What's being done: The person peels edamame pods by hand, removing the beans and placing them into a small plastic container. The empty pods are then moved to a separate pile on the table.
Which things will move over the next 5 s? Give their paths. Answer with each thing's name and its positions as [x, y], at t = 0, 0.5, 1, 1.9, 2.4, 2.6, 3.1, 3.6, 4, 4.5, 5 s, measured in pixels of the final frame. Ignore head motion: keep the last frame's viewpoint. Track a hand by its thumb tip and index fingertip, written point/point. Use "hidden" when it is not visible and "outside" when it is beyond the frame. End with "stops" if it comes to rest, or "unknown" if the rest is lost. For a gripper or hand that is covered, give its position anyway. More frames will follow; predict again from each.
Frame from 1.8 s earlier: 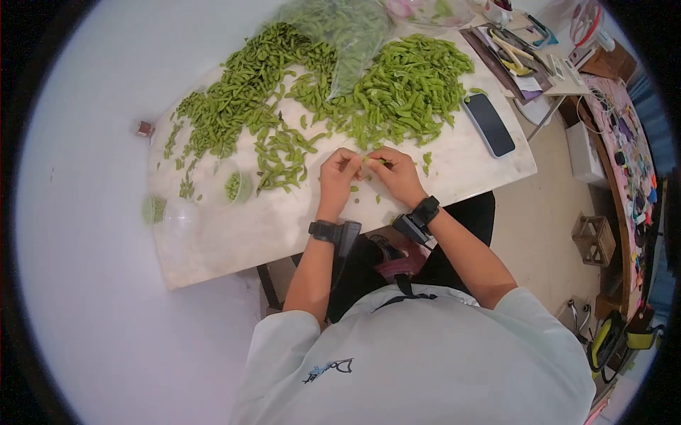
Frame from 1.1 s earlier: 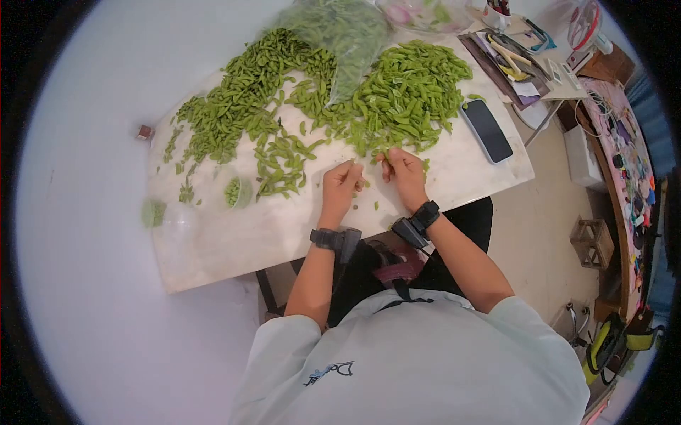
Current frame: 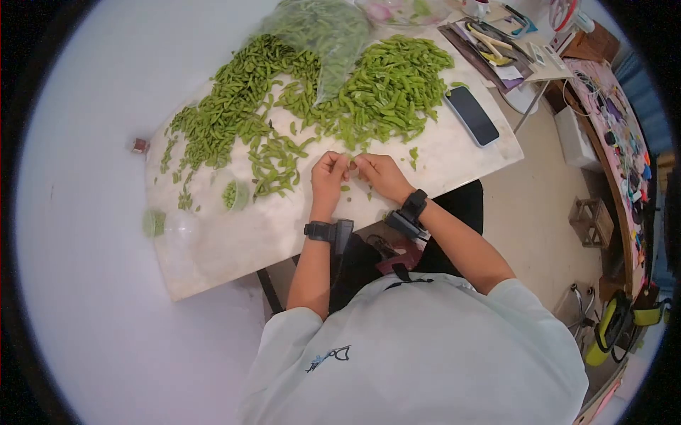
left hand: [345, 156]/[346, 164] [347, 154]/[346, 164] [347, 157]/[346, 166] [353, 161]/[353, 156] [358, 163]/[358, 154] [355, 165]/[356, 156] [355, 157]/[352, 151] [354, 164]/[356, 160] [351, 166]/[355, 165] [301, 151]/[301, 149] [220, 188]/[217, 181]

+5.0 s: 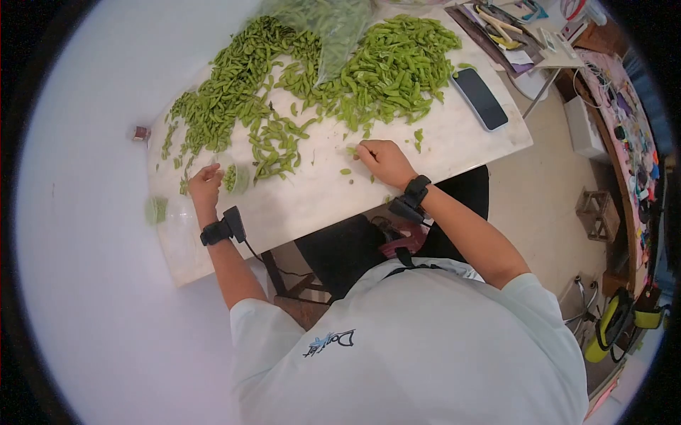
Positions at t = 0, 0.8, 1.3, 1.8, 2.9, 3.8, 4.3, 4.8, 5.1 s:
green edamame pod: [352, 151] [358, 138] [358, 145] [357, 145] [352, 132] [360, 135] [358, 136] [359, 129] [356, 129]
left hand: [220, 172]/[217, 165] [354, 129]/[350, 136] [355, 143]/[352, 147] [354, 143]/[350, 142] [355, 134]/[351, 128] [357, 138]/[354, 129] [346, 134]/[349, 135] [211, 167]/[215, 173] [252, 155]/[246, 148]
right hand: [358, 148]/[360, 155] [359, 143]/[361, 146] [362, 141]/[362, 147] [362, 144]/[361, 147] [356, 132]/[359, 141] [361, 125]/[363, 135] stops

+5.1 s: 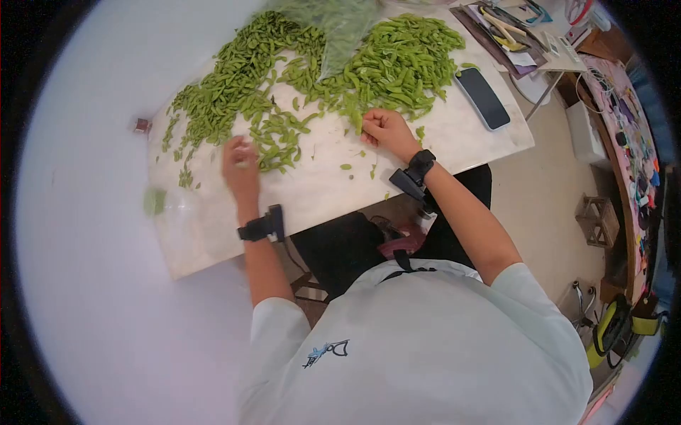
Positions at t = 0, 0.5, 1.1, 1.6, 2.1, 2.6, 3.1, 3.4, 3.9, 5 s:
left hand: [253, 148]/[247, 140] [362, 133]/[358, 119] [351, 129]/[353, 124] [359, 138]/[354, 130] [357, 139]/[352, 131] [357, 137]/[350, 126] [359, 141]/[351, 125] [361, 142]/[355, 128] [361, 141]/[356, 134] [240, 139]/[236, 136]
right hand: [362, 122]/[362, 128] [363, 123]/[366, 130] [359, 123]/[365, 132] [360, 122]/[365, 132] [360, 125]/[363, 133] [354, 124]/[358, 128] [358, 126]/[364, 135] [362, 125]/[367, 137] [363, 125]/[368, 136] [384, 103]/[375, 101]

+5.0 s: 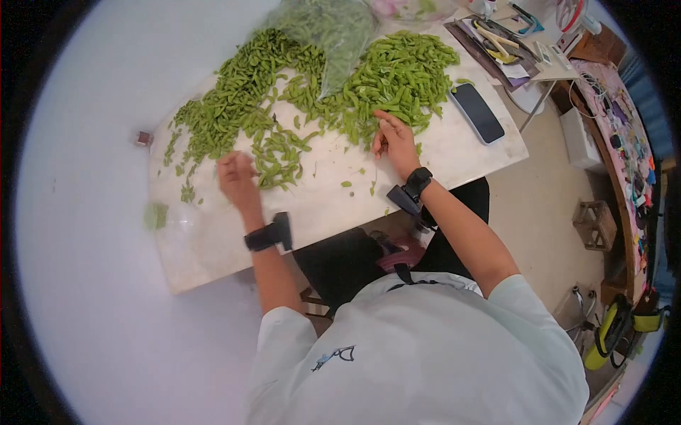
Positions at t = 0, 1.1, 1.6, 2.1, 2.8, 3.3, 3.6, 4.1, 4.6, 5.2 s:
green edamame pod: hidden hidden [305, 78] [361, 127] [344, 131] [348, 136] [347, 127] [345, 130] [346, 133] [354, 136]
left hand: [244, 156]/[240, 154] [311, 90]/[307, 80] [310, 83]/[305, 75] [354, 117]/[358, 119] [345, 134]/[346, 128] [343, 128]/[346, 131] [342, 125]/[344, 122] [341, 125]/[345, 122] [344, 124]/[346, 128] [348, 129]/[354, 130]
right hand: [383, 121]/[373, 119] [368, 132]/[364, 135] [368, 134]/[364, 135] [367, 130]/[366, 140] [352, 131]/[353, 145] [351, 132]/[353, 141] [349, 131]/[352, 139] [349, 134]/[352, 142] [349, 135]/[353, 143] [359, 132]/[361, 148]

